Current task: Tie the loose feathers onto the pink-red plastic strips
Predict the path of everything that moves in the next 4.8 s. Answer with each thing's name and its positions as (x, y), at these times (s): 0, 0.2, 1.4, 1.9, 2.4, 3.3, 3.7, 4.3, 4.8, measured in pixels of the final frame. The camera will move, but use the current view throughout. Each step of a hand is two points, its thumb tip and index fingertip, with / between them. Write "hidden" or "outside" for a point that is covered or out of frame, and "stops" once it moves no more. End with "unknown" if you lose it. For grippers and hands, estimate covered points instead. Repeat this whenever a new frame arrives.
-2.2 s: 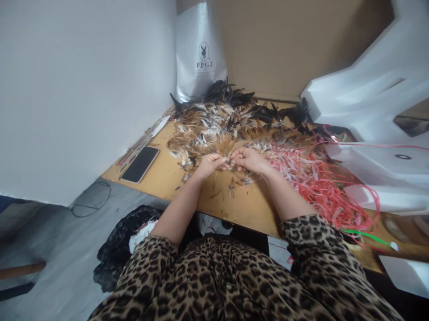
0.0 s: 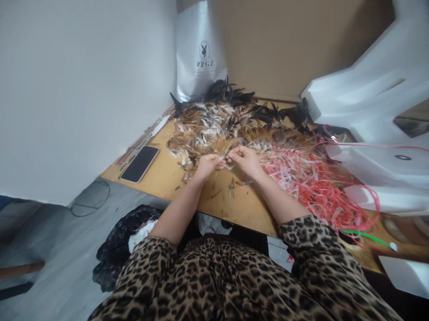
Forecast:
left hand: (225, 157)/(224, 161) (227, 161)/(226, 163) (226, 160)/(226, 162) (236, 173)/(233, 177) (226, 160)/(226, 161) (227, 162)/(229, 163) (228, 163)/(228, 165) (227, 160)/(228, 163) (228, 161)/(230, 161)
right hand: (229, 154)/(231, 155) (228, 156)/(229, 157) (227, 162)/(228, 163) (232, 163)/(233, 163) (227, 160)/(227, 162) (230, 158)/(232, 160) (228, 159)/(231, 161) (232, 156)/(236, 158) (229, 160)/(232, 161)

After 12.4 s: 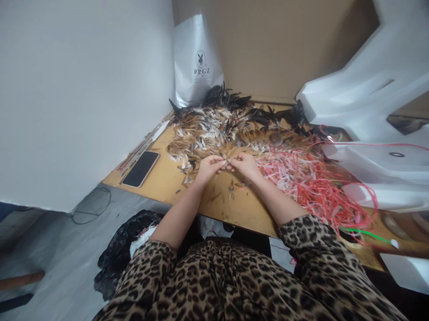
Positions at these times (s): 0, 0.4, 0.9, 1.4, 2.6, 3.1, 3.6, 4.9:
fan-shaped bunch of brown feathers: (227, 154) (226, 155) (227, 154) (227, 155) (226, 154) (259, 138) hidden (261, 137)
left hand: (226, 162)/(223, 161) (224, 163)/(223, 163) (225, 162)/(224, 161) (226, 165)/(225, 163) (223, 162)/(222, 163) (222, 160)/(223, 159) (221, 160)/(224, 159) (214, 155)/(215, 155)
right hand: (226, 160)/(229, 162) (227, 161)/(229, 163) (227, 160)/(228, 162) (228, 162)/(230, 164) (225, 162)/(227, 164) (267, 137)/(270, 141) unknown

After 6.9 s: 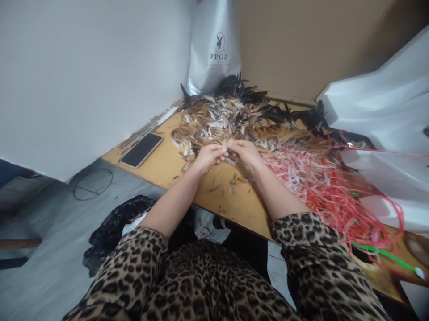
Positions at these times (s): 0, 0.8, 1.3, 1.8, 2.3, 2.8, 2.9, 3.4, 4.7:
right hand: (227, 145)/(231, 150) (228, 147)/(230, 150) (232, 164)/(232, 165) (231, 147)/(236, 148) (228, 147)/(231, 149) stops

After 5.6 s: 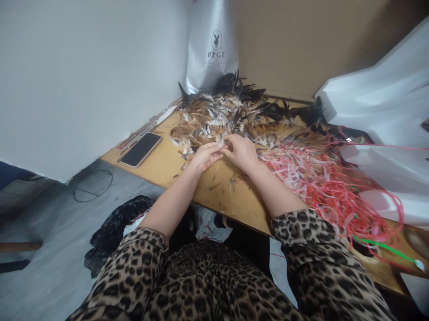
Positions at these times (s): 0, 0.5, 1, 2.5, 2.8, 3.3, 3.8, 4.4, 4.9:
small bunch of tan and white feathers: (221, 141) (222, 142) (221, 140) (222, 142) (221, 142) (221, 142) (222, 142) (229, 148) (215, 139)
left hand: (223, 146)/(224, 145) (225, 147)/(225, 148) (224, 146)/(224, 147) (223, 149)/(226, 146) (223, 149)/(225, 147) (223, 149)/(223, 147) (224, 148)/(224, 148) (230, 155)/(229, 156) (217, 142)/(216, 142)
right hand: (223, 149)/(224, 140) (223, 149)/(225, 147) (233, 142)/(234, 145) (227, 141)/(228, 143) (228, 142)/(228, 144) (228, 143)/(227, 145) (225, 143)/(228, 146) (235, 136)/(239, 140) (247, 135)/(248, 137)

